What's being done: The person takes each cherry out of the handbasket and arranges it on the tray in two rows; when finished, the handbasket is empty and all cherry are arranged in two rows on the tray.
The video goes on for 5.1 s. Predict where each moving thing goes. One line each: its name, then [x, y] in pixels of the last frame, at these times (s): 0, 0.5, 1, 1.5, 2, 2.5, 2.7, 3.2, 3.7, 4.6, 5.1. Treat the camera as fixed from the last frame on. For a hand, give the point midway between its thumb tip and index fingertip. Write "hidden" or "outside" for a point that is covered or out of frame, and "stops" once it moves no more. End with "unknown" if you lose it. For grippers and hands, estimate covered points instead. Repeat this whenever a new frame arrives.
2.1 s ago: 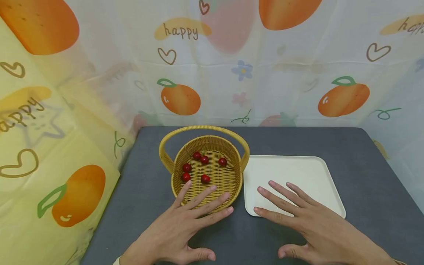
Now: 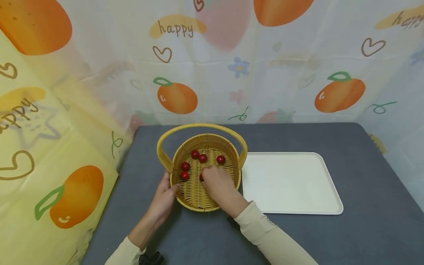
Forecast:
dark red cherry: [202, 177] [205, 176] [207, 174] [252, 147] [262, 153] [257, 164] [256, 166] stops
right hand: [200, 181] [202, 180] [205, 177] [246, 151] [256, 156] [252, 166] [252, 168] [251, 168] [251, 166] [230, 166] [186, 175]

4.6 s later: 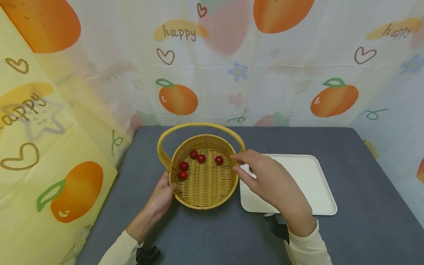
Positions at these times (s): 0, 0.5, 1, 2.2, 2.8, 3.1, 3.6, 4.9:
bright red cherry: [183, 174] [183, 174] [183, 175] [193, 181] [246, 162] [272, 153] [272, 160] [268, 166]
right hand: [228, 164] [185, 173] [182, 181] [191, 184] [240, 167] [266, 158] [268, 162] [263, 167]

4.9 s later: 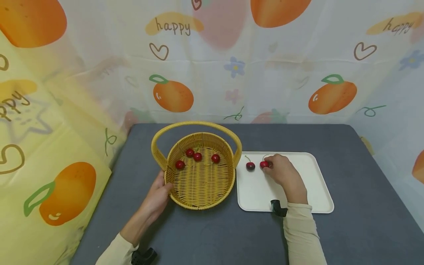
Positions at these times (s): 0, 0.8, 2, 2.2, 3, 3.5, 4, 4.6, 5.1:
right hand: [260, 166] [260, 167] [264, 154] [262, 150] [192, 159] [189, 157] [202, 158] [205, 155] [201, 161]

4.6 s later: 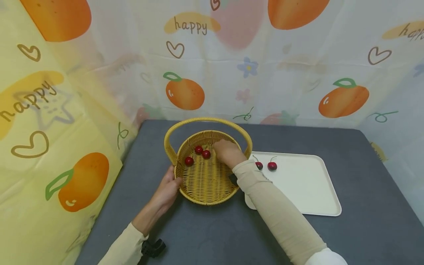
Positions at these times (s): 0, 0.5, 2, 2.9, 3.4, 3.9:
dark red cherry: hidden hidden [296, 153] [293, 165] [291, 166] [290, 167]
right hand: [214, 153] [211, 158] [287, 154] [287, 165] [285, 166] [284, 167]

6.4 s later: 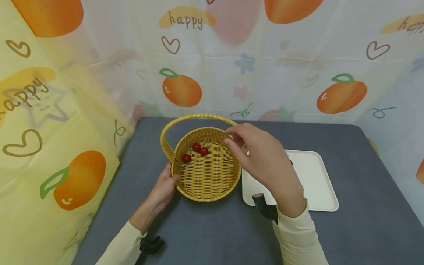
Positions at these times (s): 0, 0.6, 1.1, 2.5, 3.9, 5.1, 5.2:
red cherry: [204, 152] hidden hidden [196, 152] [269, 173] [258, 181] [258, 181]
right hand: [223, 140] [187, 144] [199, 149] [193, 156] [263, 176] [253, 183] [253, 183]

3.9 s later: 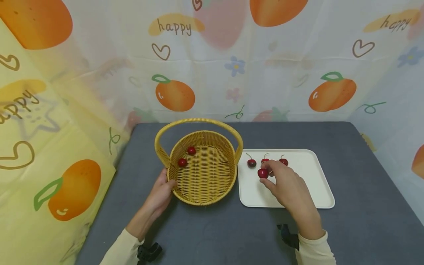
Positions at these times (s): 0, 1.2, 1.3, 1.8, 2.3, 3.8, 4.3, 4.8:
red cherry: [263, 173] [253, 182] stops
right hand: [257, 177] [249, 183] [248, 183] [248, 183] [248, 184] [243, 170] [204, 157] [179, 154]

